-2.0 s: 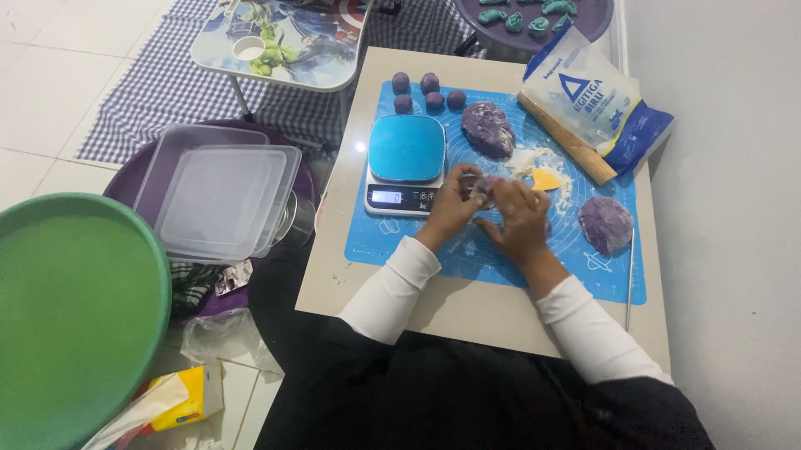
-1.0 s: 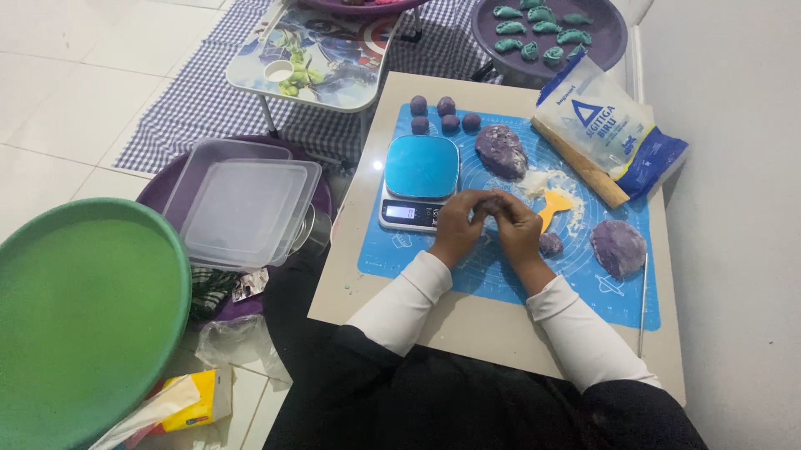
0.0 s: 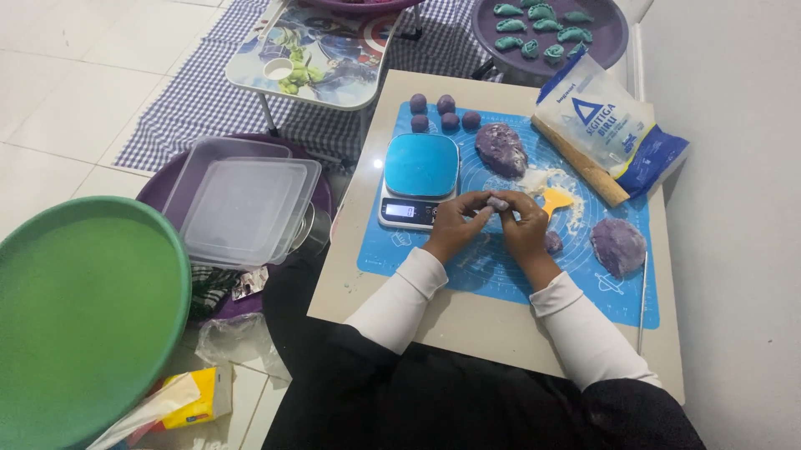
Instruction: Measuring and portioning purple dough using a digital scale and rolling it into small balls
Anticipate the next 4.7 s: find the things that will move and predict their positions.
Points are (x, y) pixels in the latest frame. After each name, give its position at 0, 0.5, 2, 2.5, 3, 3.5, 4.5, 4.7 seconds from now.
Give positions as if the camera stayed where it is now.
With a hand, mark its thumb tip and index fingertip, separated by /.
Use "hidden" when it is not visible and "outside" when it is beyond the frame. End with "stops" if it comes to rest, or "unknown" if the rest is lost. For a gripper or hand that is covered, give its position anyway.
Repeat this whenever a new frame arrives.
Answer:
small purple dough ball: (497, 204) (469, 200) (473, 201) (498, 205) (472, 200) (495, 201) (480, 201) (493, 205)
left hand: (487, 209)/(494, 192) (474, 199)/(480, 193) (471, 201)/(480, 199) (498, 220)/(501, 202) (468, 201)/(477, 196) (491, 216)/(495, 193) (471, 200)/(480, 183) (484, 215)/(484, 178)
right hand: (497, 196)/(493, 194) (476, 215)/(473, 194) (485, 216)/(481, 190) (496, 208)/(492, 189) (481, 218)/(481, 190) (499, 201)/(495, 191) (476, 214)/(491, 187) (489, 206)/(495, 190)

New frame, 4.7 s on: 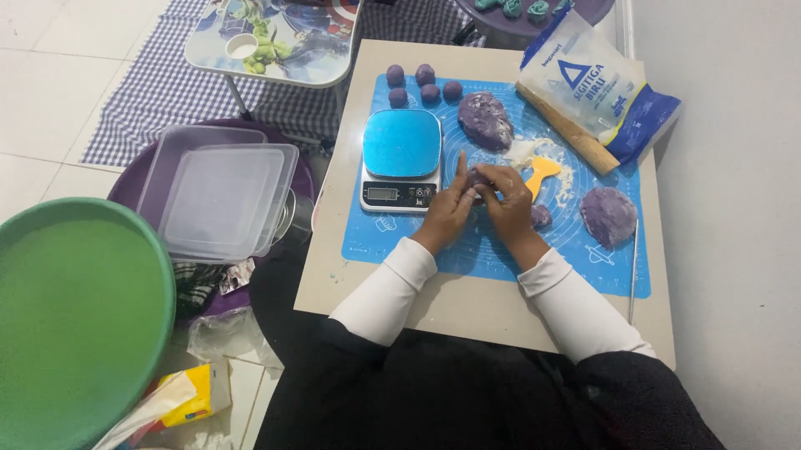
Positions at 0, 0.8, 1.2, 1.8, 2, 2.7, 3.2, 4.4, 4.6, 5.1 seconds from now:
small purple dough ball: (477, 181) (455, 181) (474, 182) hidden hidden hidden (488, 189) (492, 193) (483, 190) (485, 189)
left hand: (468, 193)/(465, 153) (448, 184)/(467, 162) (476, 188)/(477, 157) (480, 195)/(480, 163) (477, 194)/(479, 166) (476, 195)/(484, 175) (476, 187)/(477, 166) (483, 190)/(484, 186) (479, 190)/(479, 183) (479, 196)/(477, 166)
right hand: (473, 183)/(478, 165) (462, 192)/(467, 166) (475, 185)/(477, 167) (545, 138)/(548, 125) (539, 144)/(531, 137) (570, 172)/(565, 167) (495, 191)/(504, 172) (487, 193)/(503, 181) (489, 191)/(496, 186) (480, 200)/(484, 177)

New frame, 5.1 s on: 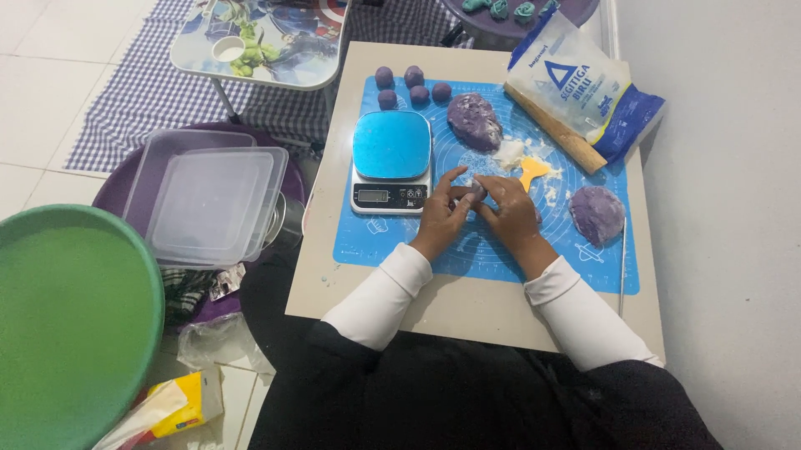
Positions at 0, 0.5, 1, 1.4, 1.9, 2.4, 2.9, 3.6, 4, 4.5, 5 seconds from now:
small purple dough ball: (477, 190) (485, 194) (484, 196) (470, 196) (485, 196) (468, 199) (466, 203) (463, 209) (453, 198) (461, 203) (458, 203)
left hand: (471, 197)/(469, 167) (472, 196)/(471, 182) (482, 204)/(486, 175) (459, 197)/(480, 179) (483, 202)/(488, 175) (459, 196)/(477, 186) (483, 212)/(491, 178) (443, 197)/(455, 166) (458, 195)/(462, 176) (449, 193)/(465, 169) (451, 182)/(471, 184)
right hand: (471, 201)/(475, 178) (477, 192)/(481, 188) (488, 193)/(476, 196) (456, 213)/(468, 189) (488, 188)/(480, 201) (475, 196)/(461, 206) (484, 190)/(483, 204) (480, 194)/(465, 199) (471, 199)/(464, 198) (474, 199)/(471, 184) (454, 216)/(459, 190)

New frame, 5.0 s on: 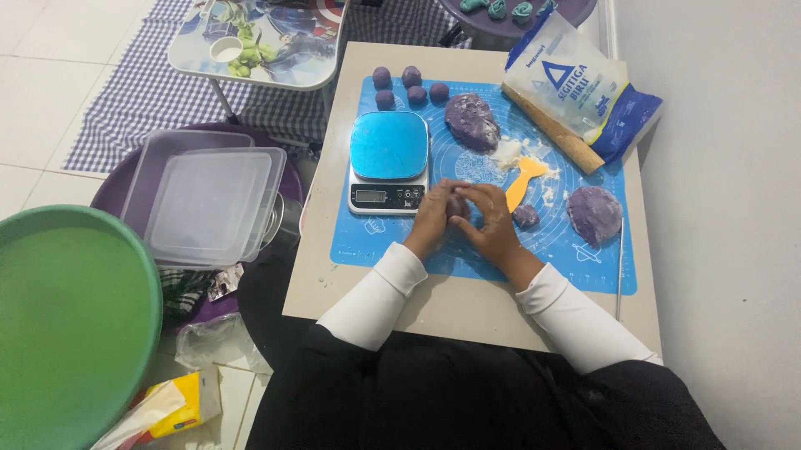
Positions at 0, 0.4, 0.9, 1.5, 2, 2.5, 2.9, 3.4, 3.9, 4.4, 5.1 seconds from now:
small purple dough ball: (456, 204) (471, 205) (454, 201) (463, 202) (454, 205) (463, 203) (484, 203) (488, 194) (488, 212) (474, 199) (471, 196)
left hand: (448, 183)/(468, 184) (470, 198)/(486, 192) (452, 203)/(459, 181) (457, 193)/(462, 176) (451, 196)/(467, 175) (447, 179)/(470, 172) (470, 198)/(474, 174) (466, 199)/(466, 167) (464, 189)/(463, 205) (470, 194)/(480, 191) (472, 200)/(473, 189)
right hand: (452, 216)/(456, 190) (470, 202)/(479, 182) (456, 212)/(459, 188) (454, 213)/(458, 188) (453, 215)/(449, 195) (449, 218)/(450, 201) (482, 193)/(477, 188) (478, 198)/(486, 179) (484, 221)/(479, 199) (482, 214)/(471, 184) (473, 198)/(469, 178)

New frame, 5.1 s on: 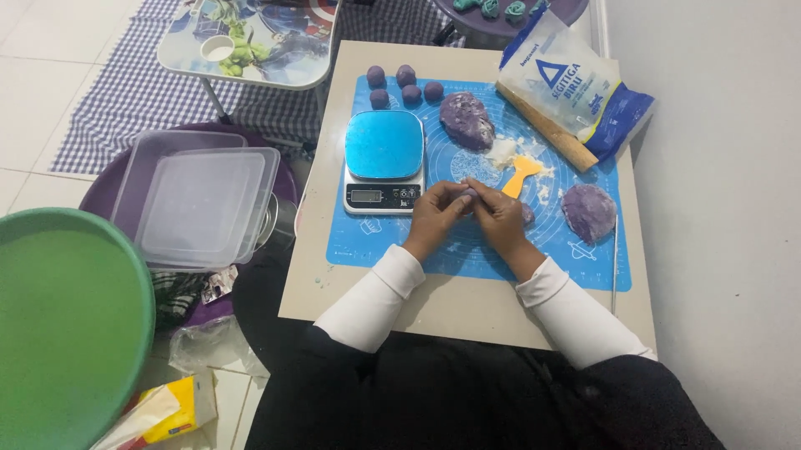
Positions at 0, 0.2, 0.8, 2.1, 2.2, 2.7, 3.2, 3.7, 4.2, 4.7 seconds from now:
small purple dough ball: (468, 195) (464, 194) (477, 200) (477, 195) (480, 195) (470, 200) (460, 201) (453, 198) (445, 196) (448, 204)
left hand: (469, 199)/(470, 187) (464, 197)/(466, 187) (481, 206)/(480, 187) (470, 199)/(477, 190) (473, 200)/(475, 190) (459, 189)/(475, 187) (471, 199)/(477, 192) (463, 197)/(478, 199) (458, 188)/(458, 198) (443, 184)/(454, 204)
right hand: (470, 197)/(466, 177) (466, 201)/(464, 172) (485, 192)/(479, 188) (484, 202)/(477, 188) (485, 201)/(482, 192) (461, 208)/(475, 198) (459, 207)/(466, 198) (486, 189)/(476, 199) stops

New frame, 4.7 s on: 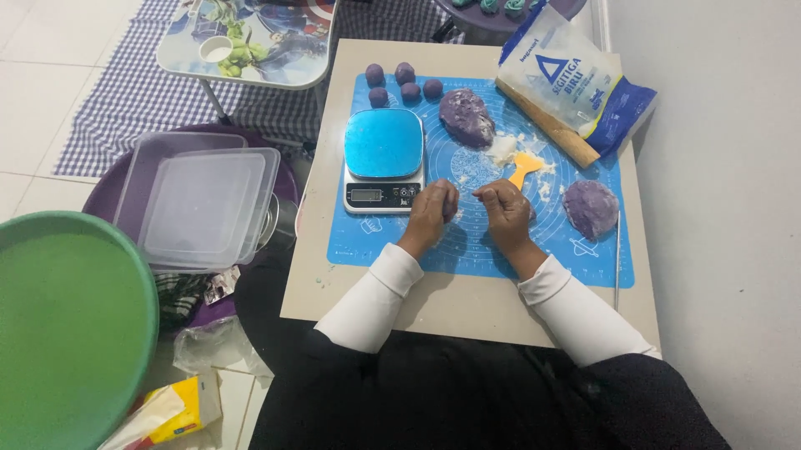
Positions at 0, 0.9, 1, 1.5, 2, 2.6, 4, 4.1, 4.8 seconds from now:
small purple dough ball: (447, 202) (413, 167) (410, 164) (391, 144) (388, 146) stops
left hand: (442, 182)/(454, 202) (447, 187)/(462, 171) (438, 180)/(449, 168) (406, 139)/(384, 109) (413, 154)/(418, 140) (468, 227)/(472, 234) (483, 220)/(475, 226) (477, 208)/(464, 221) (465, 194)/(459, 193)
right hand: (489, 184)/(474, 195) (488, 184)/(474, 195) (488, 184)/(474, 195) (488, 184)/(474, 194) (486, 186)/(473, 194) (482, 186)/(473, 193) (490, 181)/(488, 184) (515, 169)/(520, 165) (524, 184)/(508, 179)

